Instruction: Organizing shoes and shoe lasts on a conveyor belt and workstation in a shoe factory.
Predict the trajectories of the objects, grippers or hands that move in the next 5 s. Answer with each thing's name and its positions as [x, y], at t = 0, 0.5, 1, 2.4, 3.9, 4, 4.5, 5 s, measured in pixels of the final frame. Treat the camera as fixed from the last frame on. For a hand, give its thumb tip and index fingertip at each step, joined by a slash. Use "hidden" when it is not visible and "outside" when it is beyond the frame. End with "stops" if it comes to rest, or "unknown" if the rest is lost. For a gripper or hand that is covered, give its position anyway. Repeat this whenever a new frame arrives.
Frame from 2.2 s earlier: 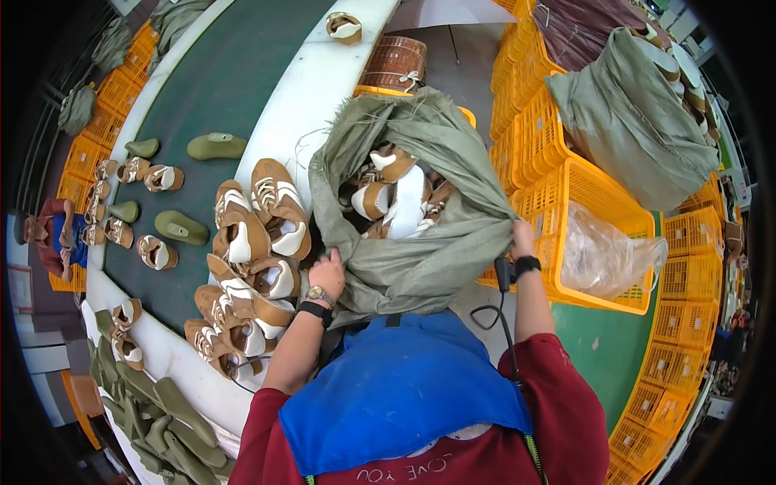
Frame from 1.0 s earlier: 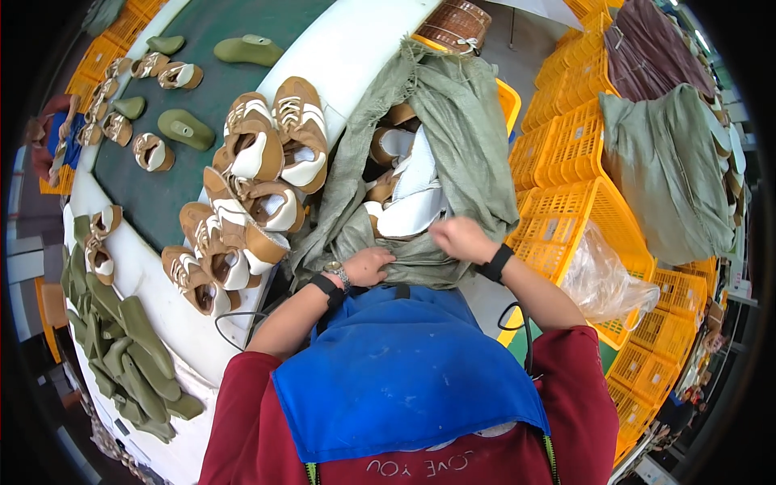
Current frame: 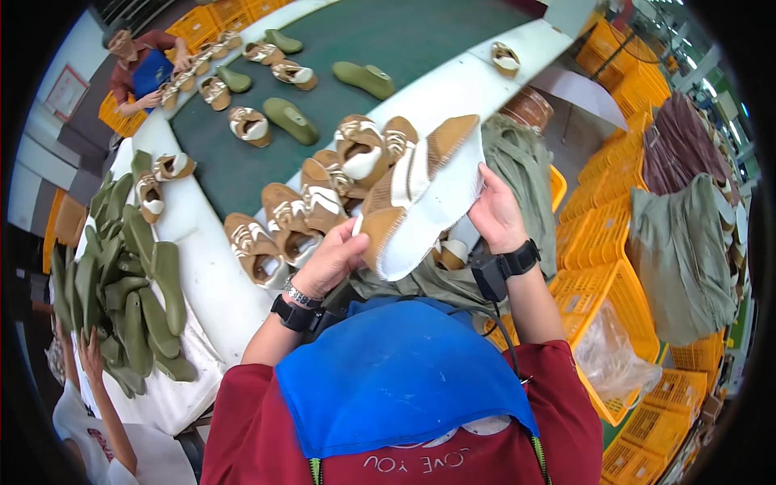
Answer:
brown and white sneaker: [422, 196] [295, 219] [192, 222] [168, 173] [141, 177] stops
green shoe last: [169, 285] [169, 285] [169, 285] [169, 285] [225, 180] [240, 171] [241, 161] [241, 161]
brown and white sneaker: [361, 148] [361, 148] [361, 148] [361, 148] [361, 148] [361, 148] [361, 148] [307, 123]
left hand: [365, 236]/[380, 218] [230, 246]/[261, 235] [200, 260]/[202, 246] [186, 185]/[183, 175] [238, 182]/[246, 169] [247, 172]/[254, 160] [249, 198]/[255, 178] [258, 246]/[251, 221]
right hand: [483, 164]/[464, 157] [356, 150]/[351, 149] [342, 181]/[339, 179] [478, 269]/[475, 269] [428, 264]/[425, 261] [427, 280]/[426, 276] [378, 218]/[374, 205] [320, 196]/[320, 179]

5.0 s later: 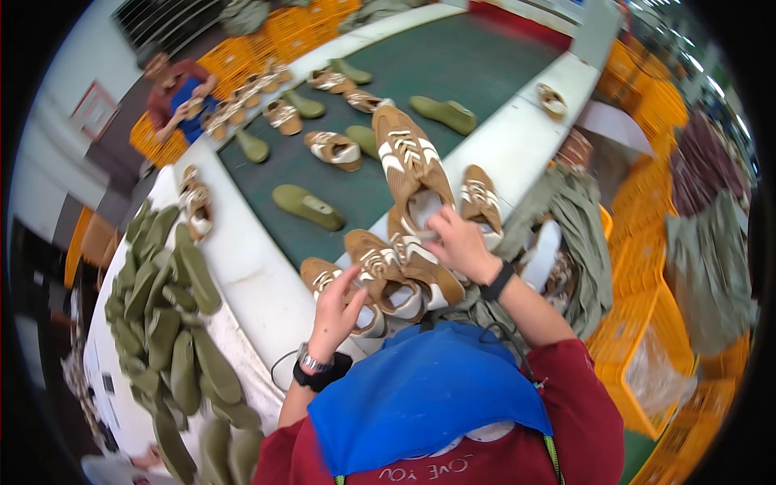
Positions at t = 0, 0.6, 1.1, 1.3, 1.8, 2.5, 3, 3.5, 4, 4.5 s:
brown and white sneaker: [412, 170] [416, 248] [400, 252] [405, 251] [404, 240] [288, 212] [278, 180] stops
brown and white sneaker: hidden hidden hidden hidden hidden hidden hidden [562, 271] [574, 221] [485, 218]
left hand: [366, 294]/[357, 268] [399, 262]/[402, 245] [384, 258]/[381, 243] [377, 263]/[371, 241] [384, 277]/[401, 267] [299, 252]/[286, 244] [286, 230]/[277, 217] [305, 274]/[304, 251] [432, 289]/[437, 266] [458, 256]/[451, 229]
right hand: [429, 245]/[432, 229] [428, 269]/[425, 253] [427, 257]/[408, 247] [432, 263]/[419, 264] [442, 252]/[446, 241] [439, 217]/[434, 201] [551, 261]/[551, 256] [545, 282]/[551, 285] [551, 249]/[559, 236] [495, 223]/[494, 207]

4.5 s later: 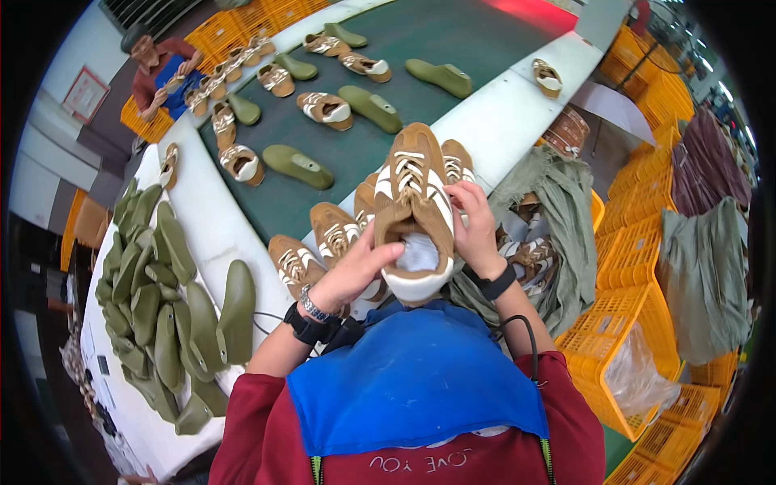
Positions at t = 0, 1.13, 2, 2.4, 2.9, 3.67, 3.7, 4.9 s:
brown and white sneaker: [412, 212] [393, 224] stops
brown and white sneaker: hidden [511, 265] [398, 209] [300, 232] [246, 259] [316, 265] stops
brown and white sneaker: hidden hidden hidden hidden hidden [483, 270] [483, 271] [383, 198]
left hand: [402, 246]/[402, 214] [369, 270]/[369, 257] [369, 250]/[379, 228] [298, 275]/[302, 260] [244, 286]/[254, 282] [308, 289]/[304, 288] [304, 289]/[297, 285] [373, 259]/[368, 230]
right hand: [453, 208]/[451, 191] [510, 270]/[509, 266] [467, 211]/[462, 209] [507, 223]/[504, 224] [500, 278]/[499, 281] [479, 282]/[478, 277] [479, 283]/[478, 278] [425, 293]/[417, 267]

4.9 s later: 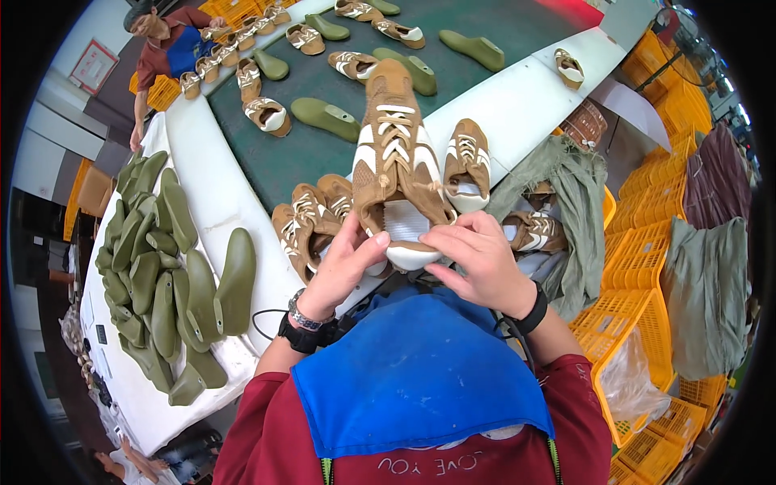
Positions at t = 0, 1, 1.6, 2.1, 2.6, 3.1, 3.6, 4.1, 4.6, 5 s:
brown and white sneaker: [398, 170] [450, 174] stops
brown and white sneaker: [533, 233] [520, 238] [530, 227] [409, 185] [184, 172] [214, 135] [214, 135] [214, 135] [214, 135] hidden
brown and white sneaker: hidden hidden hidden hidden hidden hidden [486, 242] [563, 202] [507, 141] [507, 137]
left hand: [384, 232]/[380, 202] [353, 247]/[358, 228] [361, 246]/[366, 222] [408, 272]/[396, 207] [204, 187]/[174, 182] [247, 231]/[241, 218] [257, 238]/[251, 221] [307, 222]/[309, 195] [296, 243]/[295, 220] [309, 245]/[310, 225]
right hand: [436, 272]/[430, 244] [503, 255]/[510, 240] [526, 246]/[531, 238] [440, 251]/[427, 236] [512, 217]/[507, 204] [486, 273]/[484, 268] [488, 234]/[491, 255] [566, 242]/[541, 223] [539, 171]/[532, 175] [509, 295]/[509, 292]

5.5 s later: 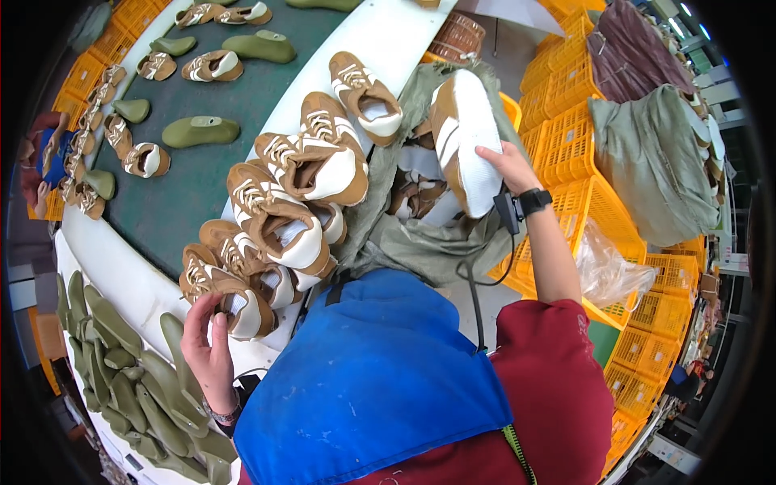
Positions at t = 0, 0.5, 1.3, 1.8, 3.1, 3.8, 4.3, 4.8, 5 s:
brown and white sneaker: [466, 143] [268, 234] [231, 274] [243, 265] stops
brown and white sneaker: hidden hidden hidden [439, 208] [345, 114] stops
brown and white sneaker: hidden hidden hidden hidden hidden [445, 185] [433, 132] [160, 276] [217, 96]
left hand: [218, 315]/[209, 294] [152, 339]/[204, 257] [246, 326]/[234, 311] [240, 325]/[221, 297] [205, 329]/[191, 310] [206, 324]/[196, 304] [227, 302]/[213, 279] [222, 337]/[181, 290] [205, 352]/[188, 327]
right hand: [477, 150]/[473, 149] [322, 178]/[278, 177] [370, 151]/[360, 129] [432, 209]/[430, 202] [375, 163]/[384, 114] [433, 194]/[437, 193] [483, 209]/[461, 175] [225, 305]/[194, 304] [267, 154]/[241, 146]

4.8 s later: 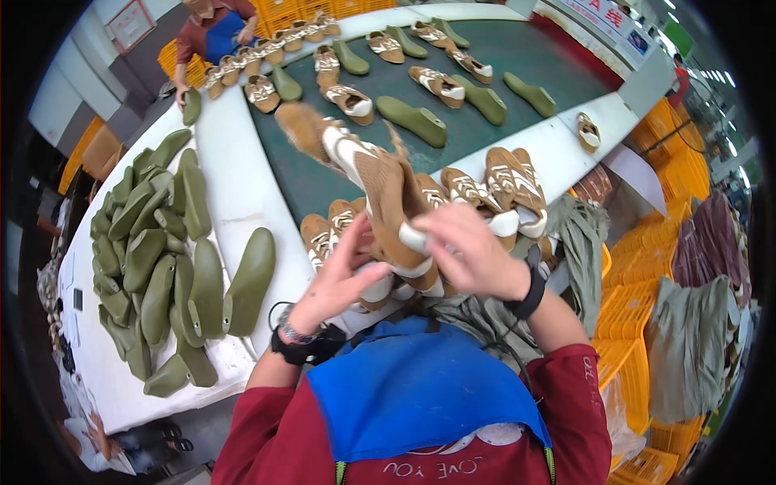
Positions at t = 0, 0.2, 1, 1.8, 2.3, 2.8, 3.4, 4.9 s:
brown and white sneaker: [370, 188] [482, 123] [516, 187] stops
brown and white sneaker: hidden hidden hidden [567, 219] [313, 208] [205, 143] stops
brown and white sneaker: hidden hidden hidden hidden hidden hidden [508, 317] [567, 272]
left hand: [385, 269]/[365, 214] [320, 275]/[318, 247] [341, 260]/[342, 240] [395, 262]/[401, 226] [274, 241]/[289, 221] [221, 182]/[228, 181] [229, 237]/[235, 230] [365, 256]/[365, 226]
right hand: [434, 244]/[423, 223] [503, 182]/[495, 165] [525, 252]/[547, 235] [563, 274]/[602, 236] [431, 270]/[418, 242] [551, 285]/[552, 278] [508, 322]/[512, 323] [587, 265]/[571, 255]

